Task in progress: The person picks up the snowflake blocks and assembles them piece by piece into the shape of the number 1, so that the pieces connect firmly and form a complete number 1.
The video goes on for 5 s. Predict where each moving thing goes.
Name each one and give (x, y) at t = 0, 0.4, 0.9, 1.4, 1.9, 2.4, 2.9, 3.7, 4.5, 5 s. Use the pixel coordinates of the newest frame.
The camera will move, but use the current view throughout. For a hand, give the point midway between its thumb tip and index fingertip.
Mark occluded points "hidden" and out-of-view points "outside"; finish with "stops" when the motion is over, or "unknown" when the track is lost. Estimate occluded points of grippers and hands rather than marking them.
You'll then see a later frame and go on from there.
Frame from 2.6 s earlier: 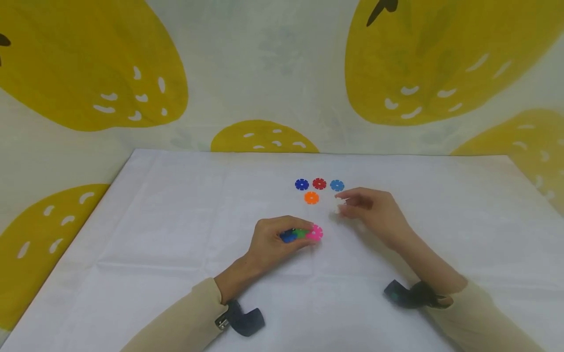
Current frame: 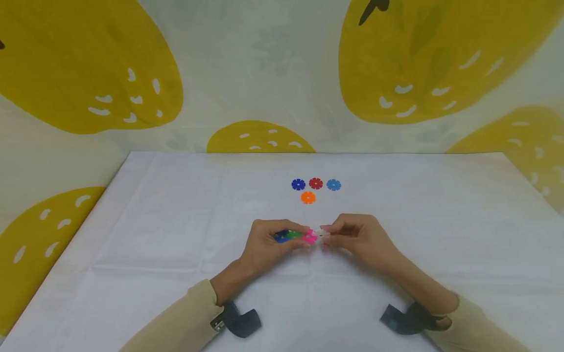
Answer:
right hand: (330, 239) (333, 234) (331, 232) (330, 232) (332, 230) (347, 197) (344, 181) (340, 182) (341, 182) (350, 184)

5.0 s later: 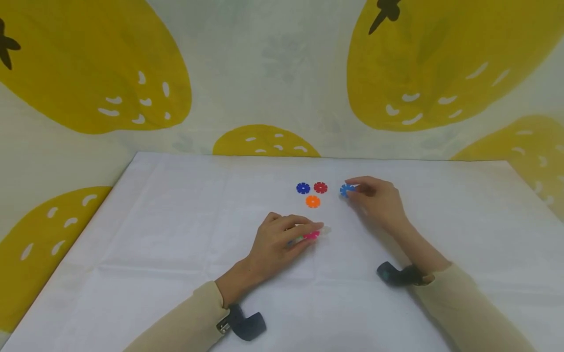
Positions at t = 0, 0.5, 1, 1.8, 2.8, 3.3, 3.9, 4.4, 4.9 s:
white snowflake block: (324, 231) (324, 230) (322, 228) (324, 232) (323, 238) (323, 237) (321, 235) (315, 237) (312, 237)
light blue snowflake block: (347, 191) (349, 203) (343, 218) (337, 230) (335, 238) (334, 237) (331, 237) (325, 238) (322, 239)
right hand: (355, 189) (356, 201) (350, 216) (343, 227) (341, 239) (341, 238) (341, 234) (335, 236) (333, 237)

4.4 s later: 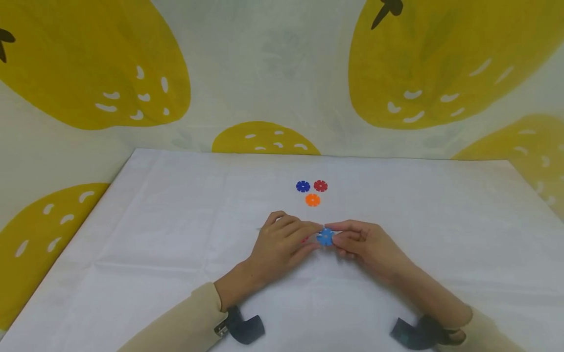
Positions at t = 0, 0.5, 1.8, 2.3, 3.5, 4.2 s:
right hand: (336, 234) (333, 236) (337, 232) (344, 212) (324, 195) (319, 198)

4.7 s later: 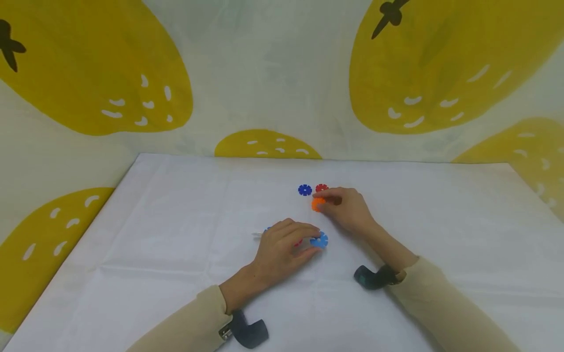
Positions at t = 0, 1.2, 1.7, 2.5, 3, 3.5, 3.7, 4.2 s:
orange snowflake block: (318, 204) (335, 223) (333, 233) (329, 235) (328, 232) (325, 236) stops
right hand: (323, 201) (341, 222) (341, 231) (336, 235) (338, 235) (335, 240) stops

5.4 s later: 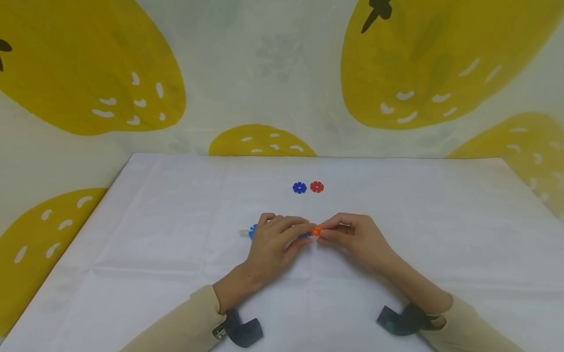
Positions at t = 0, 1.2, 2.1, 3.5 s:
right hand: (327, 235) (334, 191) (326, 185) (329, 183)

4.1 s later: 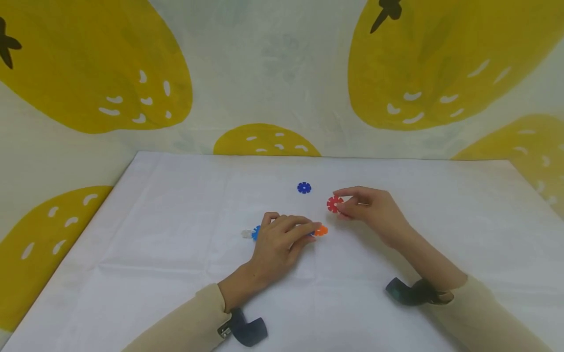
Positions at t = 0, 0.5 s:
red snowflake block: (335, 204) (337, 223)
right hand: (343, 201) (344, 220)

